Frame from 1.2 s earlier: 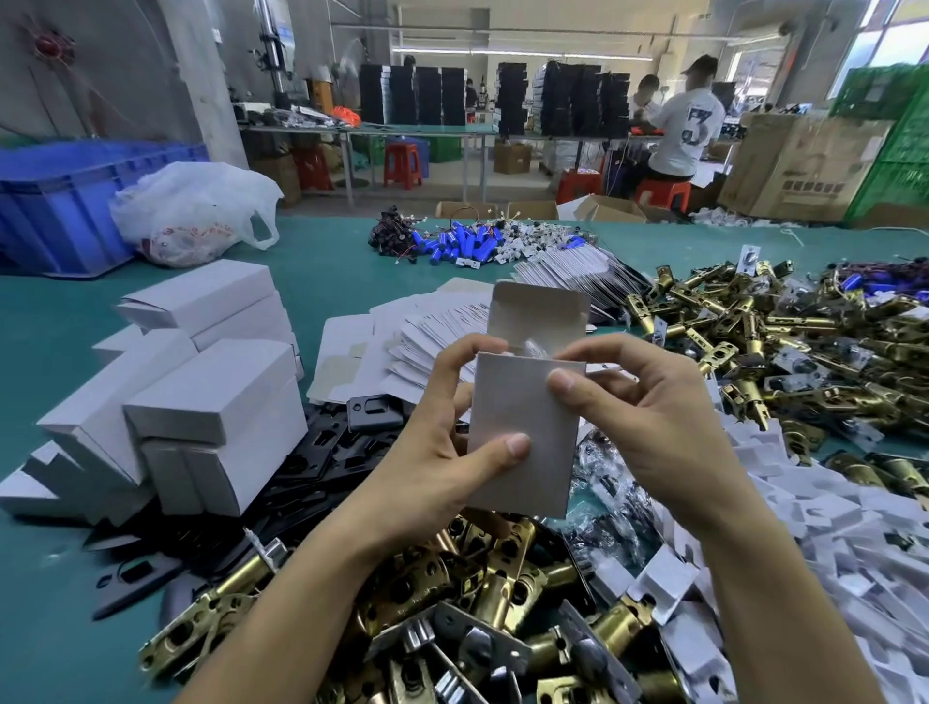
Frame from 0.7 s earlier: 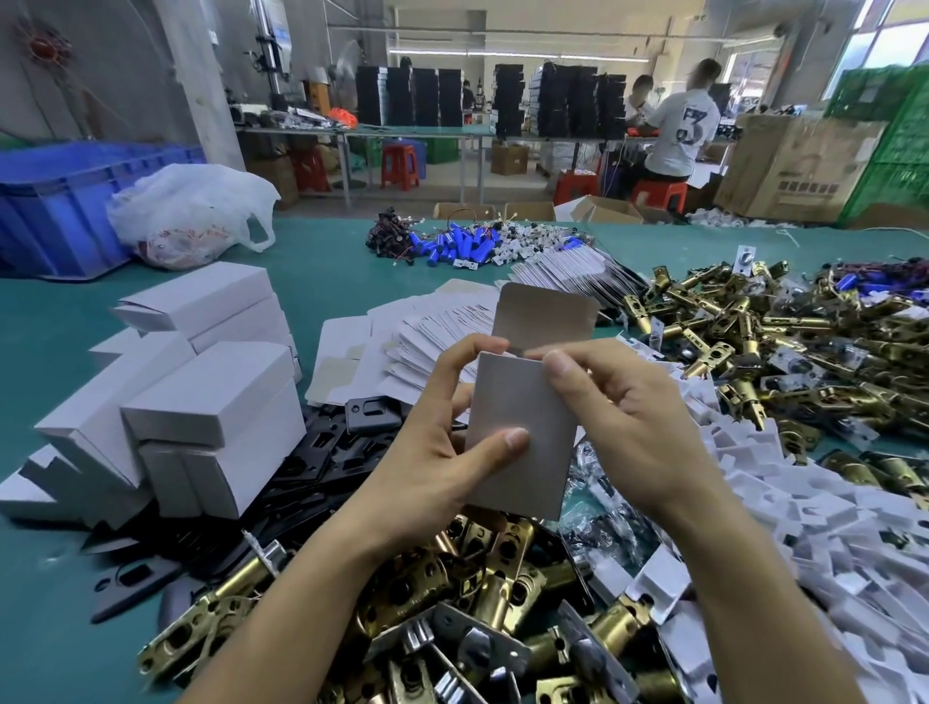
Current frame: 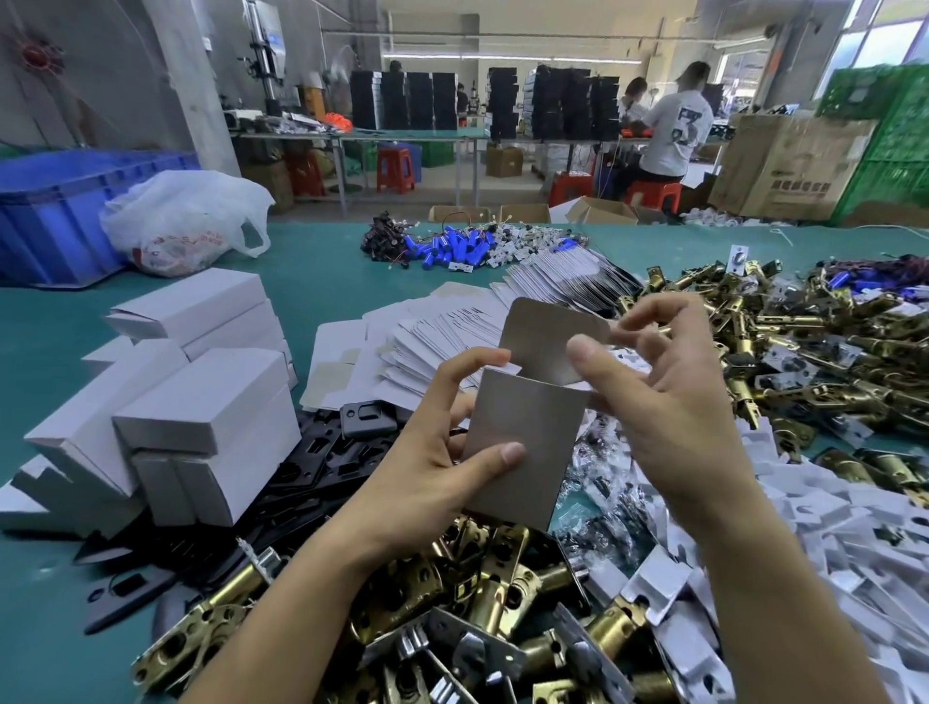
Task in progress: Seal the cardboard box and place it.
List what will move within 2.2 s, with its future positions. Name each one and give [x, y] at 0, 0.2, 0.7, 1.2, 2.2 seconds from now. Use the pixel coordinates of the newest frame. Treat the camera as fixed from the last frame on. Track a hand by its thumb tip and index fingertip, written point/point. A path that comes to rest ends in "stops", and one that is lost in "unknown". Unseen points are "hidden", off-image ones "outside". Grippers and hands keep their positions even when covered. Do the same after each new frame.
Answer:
small white cardboard box: [523, 440] [525, 442] [524, 446] [526, 454] [484, 384]
left hand: [518, 444]/[508, 363] [519, 445]/[507, 360] [525, 454]/[504, 333] [528, 452]/[509, 334] [513, 447]/[499, 317]
right hand: [572, 337]/[609, 321] [593, 328]/[551, 338] [552, 384]/[556, 359] [574, 392]/[555, 374] [516, 364]/[513, 321]

